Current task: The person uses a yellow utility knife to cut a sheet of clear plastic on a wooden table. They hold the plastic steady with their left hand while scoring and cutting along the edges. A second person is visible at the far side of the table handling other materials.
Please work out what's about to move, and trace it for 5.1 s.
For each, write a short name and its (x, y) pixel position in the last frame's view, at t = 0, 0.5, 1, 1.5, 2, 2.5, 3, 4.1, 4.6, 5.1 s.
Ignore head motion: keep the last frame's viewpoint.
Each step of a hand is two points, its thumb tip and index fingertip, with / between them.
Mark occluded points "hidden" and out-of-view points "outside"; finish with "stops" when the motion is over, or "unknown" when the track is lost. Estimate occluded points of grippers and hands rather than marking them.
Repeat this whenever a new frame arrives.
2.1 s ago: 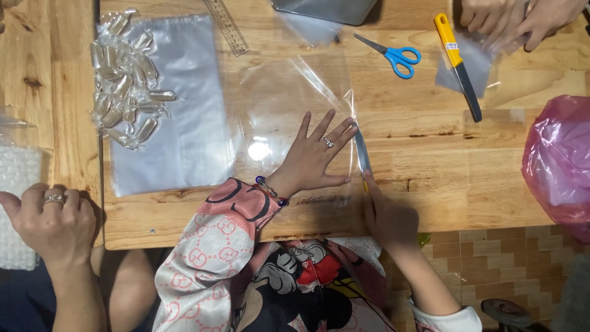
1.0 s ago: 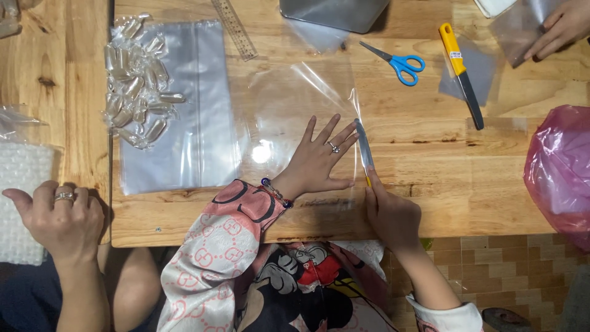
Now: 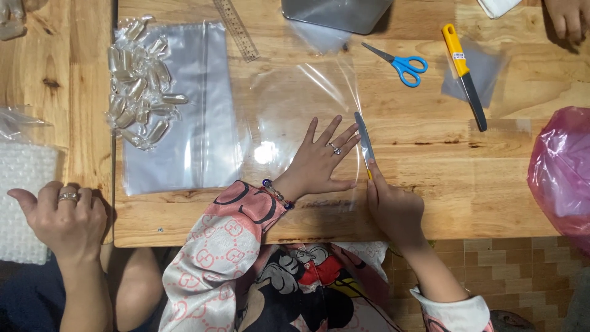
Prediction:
yellow-handled knife: (370, 163) (372, 166) (371, 165) (366, 151) (369, 156) (367, 156) (368, 146) (369, 141) (364, 131) (370, 136)
left hand: (354, 186)/(359, 137) (358, 172)/(358, 131) (344, 149)/(344, 121) (355, 155)/(351, 104) stops
right hand: (374, 187)/(369, 163) (376, 189)/(369, 165) (374, 187)/(369, 165) (366, 174)/(366, 147) (372, 180)/(371, 157) (369, 180)/(365, 155) (371, 171)/(370, 146) (374, 166)/(371, 141) (367, 155)/(364, 130) (375, 160)/(371, 138)

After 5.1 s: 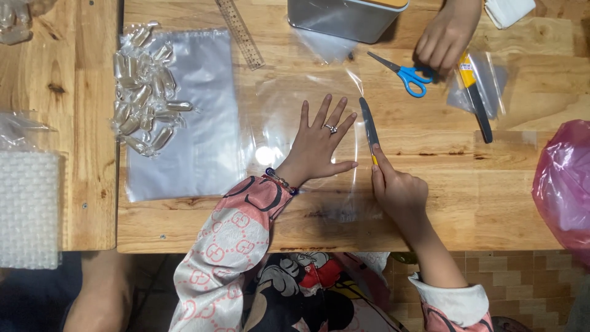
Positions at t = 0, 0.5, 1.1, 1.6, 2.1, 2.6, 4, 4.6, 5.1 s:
yellow-handled knife: (374, 147) (367, 143) (371, 134) (362, 123) (366, 120) (367, 120) (373, 125) (363, 112) (361, 107)
left hand: (357, 165)/(356, 115) (358, 165)/(356, 114) (357, 166)/(355, 115) (357, 165)/(355, 114) (356, 166)/(356, 115) (342, 135)/(344, 114) (352, 137)/(344, 88) stops
right hand: (379, 171)/(375, 148) (371, 166)/(368, 142) (377, 157)/(374, 135) (367, 145)/(364, 123) (372, 144)/(368, 123) (369, 143)/(365, 122) (379, 149)/(376, 128) (370, 135)/(366, 115) (367, 129)/(365, 108)

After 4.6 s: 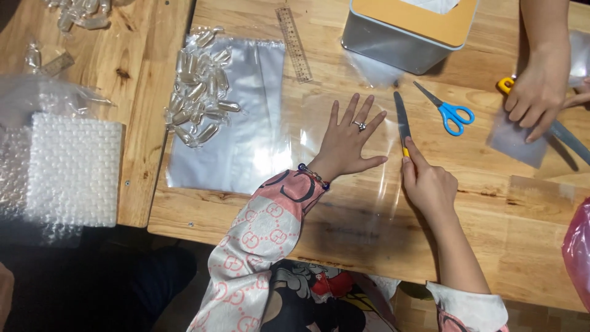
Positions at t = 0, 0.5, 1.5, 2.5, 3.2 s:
yellow-handled knife: (406, 140) (405, 135) (423, 146) (430, 141) (408, 137)
left hand: (388, 161)/(386, 112) (387, 161)/(386, 113) (387, 162)/(387, 113) (385, 176)/(383, 105) (374, 131)/(376, 96)
right hand: (404, 162)/(403, 143) (403, 156)/(403, 136) (421, 165)/(421, 144) (424, 161)/(428, 145) (364, 161)/(371, 134)

